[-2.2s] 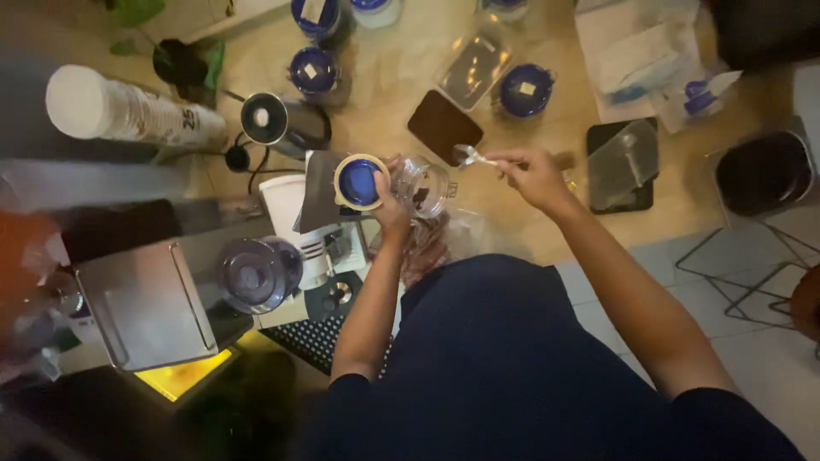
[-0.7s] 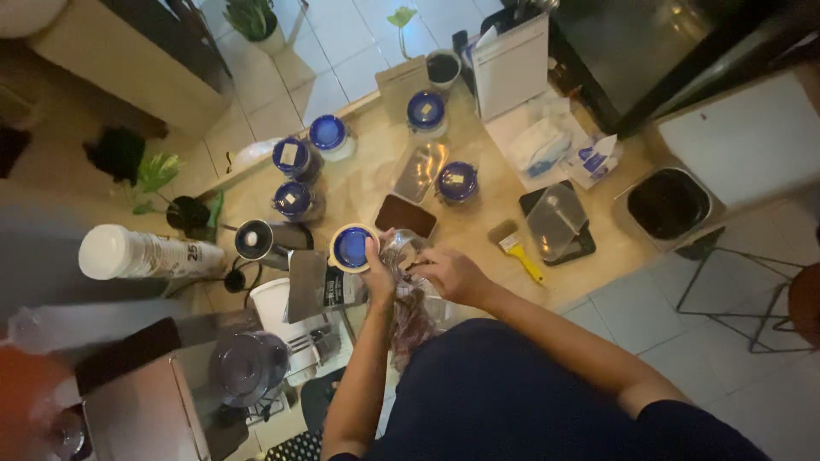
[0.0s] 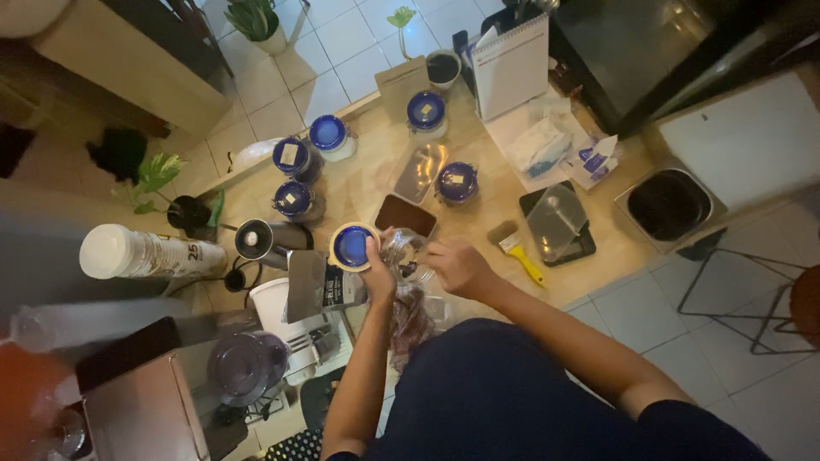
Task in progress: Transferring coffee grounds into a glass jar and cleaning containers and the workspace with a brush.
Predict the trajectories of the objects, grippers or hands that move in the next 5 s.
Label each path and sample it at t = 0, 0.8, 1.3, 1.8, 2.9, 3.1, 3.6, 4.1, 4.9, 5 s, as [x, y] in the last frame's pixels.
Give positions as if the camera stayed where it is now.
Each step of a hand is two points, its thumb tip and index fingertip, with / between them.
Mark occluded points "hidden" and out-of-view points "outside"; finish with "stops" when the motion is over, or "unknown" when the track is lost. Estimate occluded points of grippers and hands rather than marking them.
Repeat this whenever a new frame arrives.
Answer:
glass jar with hinged blue lid: [391, 251] [395, 252] [398, 254] [394, 251] [387, 253] [384, 251] [383, 256] [378, 255] [381, 237] [383, 238]
metal spoon: [418, 262] [419, 264] [422, 253] [421, 258] [418, 255] [407, 267] [409, 263] [426, 234] [439, 213] [435, 216]
left hand: [369, 238]/[374, 234] [370, 237]/[379, 234] [379, 239]/[388, 237] [372, 241]/[387, 234] [367, 243]/[381, 229] [357, 248]/[368, 229] [346, 248]/[356, 236] [350, 249]/[361, 240] [375, 227]/[363, 229] [378, 235]/[369, 231]
right hand: [432, 264]/[431, 270] [427, 274]/[426, 278] [427, 265]/[425, 259] [438, 258]/[431, 256] [432, 268]/[425, 262] [416, 278]/[408, 275] [408, 267]/[404, 262] [433, 232]/[429, 231] [449, 212]/[451, 215] [456, 234]/[441, 220]

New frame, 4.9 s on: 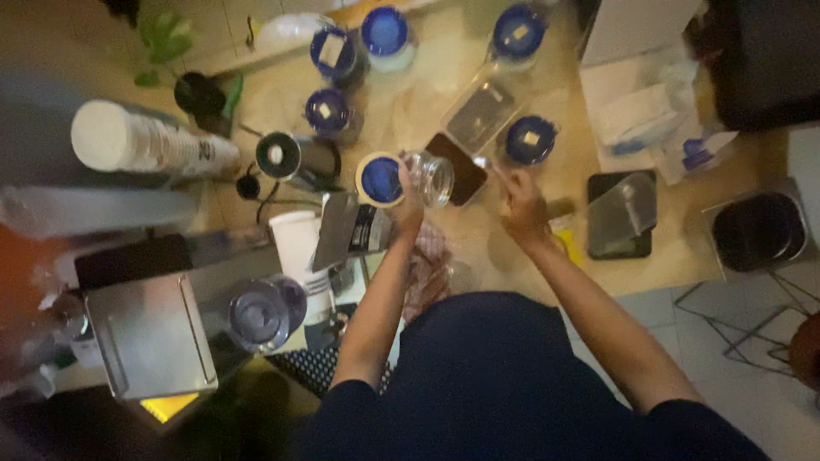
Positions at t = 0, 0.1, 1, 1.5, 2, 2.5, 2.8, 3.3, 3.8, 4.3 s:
glass jar with hinged blue lid: [415, 179] [414, 176] [432, 166] [422, 170] [431, 169] [442, 160] [442, 156] [450, 160] [443, 156] [440, 155]
metal spoon: [491, 170] [485, 174] [454, 176] [449, 187] [455, 181] [451, 186] [453, 180] stops
left hand: [410, 167]/[396, 165] [408, 171]/[400, 165] [445, 161]/[431, 150] [428, 153]/[411, 145] [434, 157]/[418, 142] [452, 153]/[437, 135] [451, 146]/[437, 136] [464, 154]/[454, 163] [458, 150]/[445, 153] [451, 151]/[440, 153]
right hand: [504, 174]/[503, 175] [504, 200]/[492, 180] [470, 200]/[461, 181] [464, 192]/[465, 201] [475, 196]/[470, 198] [465, 201]/[464, 201] [468, 194]/[466, 189] [471, 194]/[464, 189] [467, 194]/[468, 198] [473, 188]/[463, 179]

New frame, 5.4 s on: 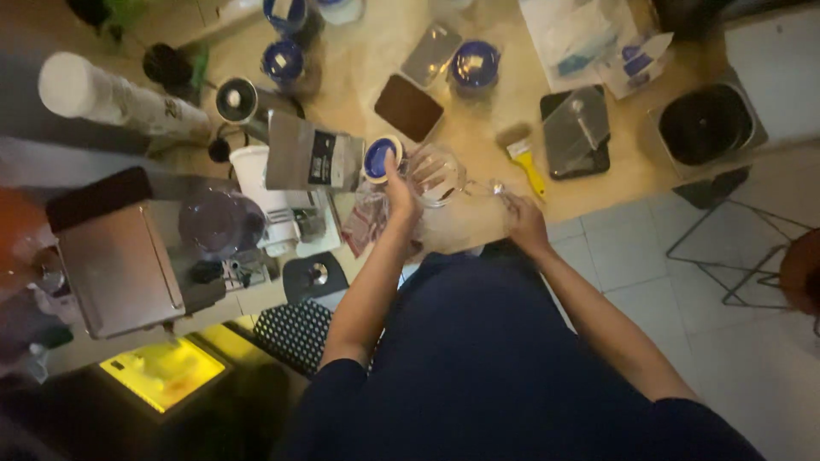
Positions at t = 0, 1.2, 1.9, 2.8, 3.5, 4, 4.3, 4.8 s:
glass jar with hinged blue lid: [420, 173] [493, 240] [471, 224] [483, 226] [478, 215] [467, 180] [471, 168] [464, 172]
yellow-handled brush: [521, 155] [521, 155] [521, 155] [521, 155] [521, 155] [524, 161] [525, 166] [555, 177]
left hand: [387, 146]/[413, 147] [456, 234]/[443, 219] [481, 229]/[459, 204] [486, 232]/[483, 203] [486, 234]/[483, 183] [491, 194]/[464, 154] [507, 170]/[465, 141] [566, 154]/[545, 120]
right hand: [509, 208]/[504, 193] [522, 263]/[497, 218] [479, 235]/[465, 204] [498, 200]/[497, 203] [508, 217]/[513, 214] [529, 188]/[525, 171] [533, 189]/[530, 180] [561, 205]/[565, 188]

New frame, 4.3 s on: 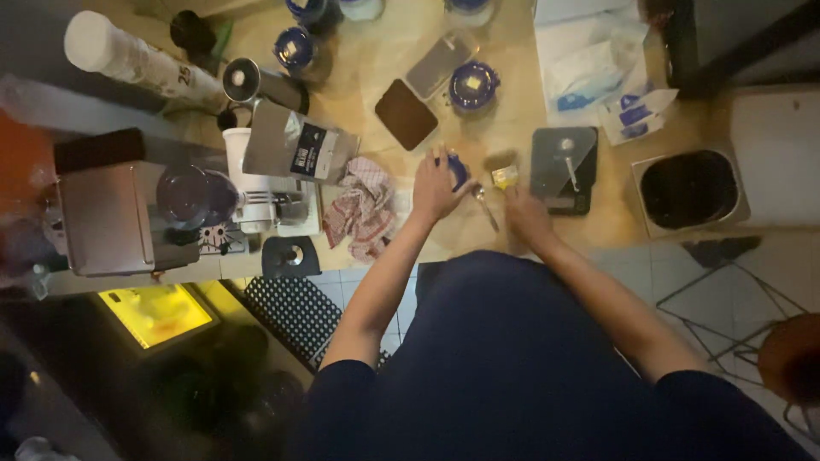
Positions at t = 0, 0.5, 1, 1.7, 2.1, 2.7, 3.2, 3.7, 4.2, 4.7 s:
yellow-handled brush: [506, 179] [528, 199] [551, 222] [498, 157] [410, 131] [372, 141] [371, 132] [379, 99] [373, 95] [369, 123]
clear plastic lid: [564, 163] [564, 163] [559, 145] [461, 146] [387, 155] [363, 121] [369, 119] [376, 110] [371, 103] [365, 110]
left hand: [477, 182]/[442, 146] [545, 175]/[531, 136] [554, 181]/[541, 119] [456, 190]/[434, 133] [355, 161]/[339, 137] [312, 100]/[322, 86] [322, 95]/[339, 86] [340, 93]/[351, 87] [341, 86]/[352, 88] [323, 77]/[341, 68]
right hand: [511, 204]/[511, 194] [531, 226]/[539, 209] [556, 239]/[567, 216] [473, 167]/[481, 156] [383, 149]/[396, 149] [370, 149]/[375, 151] [368, 133]/[376, 135] [381, 104]/[377, 97] [372, 103]/[365, 83] [373, 128]/[365, 117]

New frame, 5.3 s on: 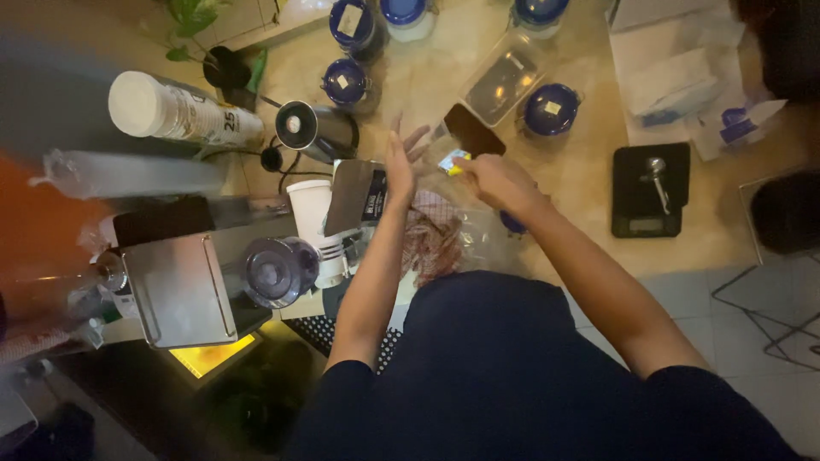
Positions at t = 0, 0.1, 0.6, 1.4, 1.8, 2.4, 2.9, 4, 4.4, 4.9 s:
yellow-handled brush: [456, 163] [441, 162] [440, 163] [442, 169] [451, 210] [447, 171] [441, 196] [447, 176] [452, 198] [445, 216]
clear plastic lid: [429, 151] [428, 150] [427, 167] [441, 176] [416, 174] [433, 181] [431, 184] [434, 186] [416, 185] [423, 208]
left hand: [388, 131]/[397, 111] [389, 130]/[395, 109] [400, 141]/[409, 122] [413, 156]/[438, 150] [384, 154]/[404, 135] [405, 169]/[418, 163] [399, 166]/[421, 145] [403, 164]/[424, 145] [393, 171]/[408, 142] [397, 196]/[412, 162]
right hand: [469, 176]/[451, 166] [457, 179]/[437, 161] [454, 179]/[440, 154] [455, 185]/[443, 170] [468, 222]/[454, 211] [460, 188]/[448, 169] [455, 209]/[445, 202] [460, 197]/[454, 183] [468, 221]/[467, 213] [457, 256]/[444, 230]

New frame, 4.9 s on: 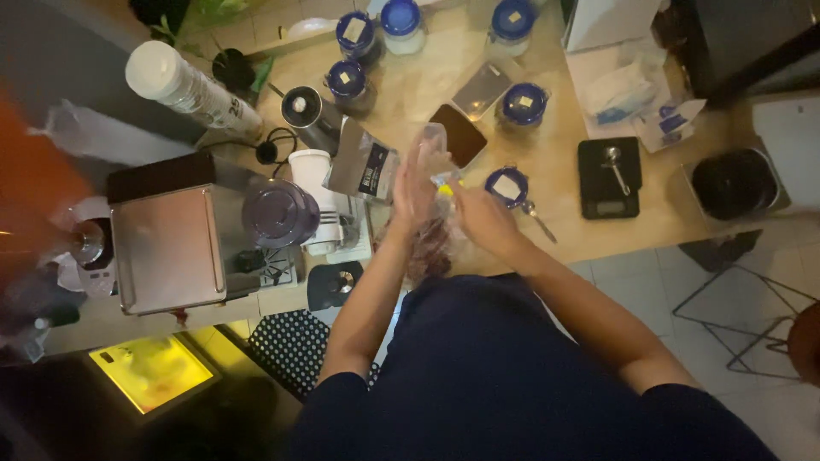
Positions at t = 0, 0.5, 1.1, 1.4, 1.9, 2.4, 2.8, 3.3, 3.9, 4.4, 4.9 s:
yellow-handled brush: [445, 188] [458, 233] [514, 254] [553, 203] [632, 203] [628, 174] stops
clear plastic lid: [427, 173] [433, 216] [484, 207] [552, 177] [575, 162] [596, 230] [600, 241] [564, 262] [504, 152] [493, 141] [511, 132]
left hand: [404, 157]/[417, 132] [418, 211]/[421, 178] [471, 198]/[463, 161] [552, 180]/[552, 155] [563, 159]/[560, 116] [571, 225]/[582, 198] [622, 236]/[568, 214] [545, 234]/[497, 238] [478, 204]/[473, 194] [466, 163]/[465, 164] [458, 163]/[457, 168]
right hand: [460, 205]/[448, 184] [473, 248]/[458, 221] [553, 256]/[526, 241] [603, 215]/[581, 184] [683, 213]/[664, 187] [667, 194]/[664, 163] [634, 208]/[629, 180] [595, 280]/[559, 246] [517, 178]/[539, 146] [512, 156]/[523, 139] [541, 144]/[545, 139]

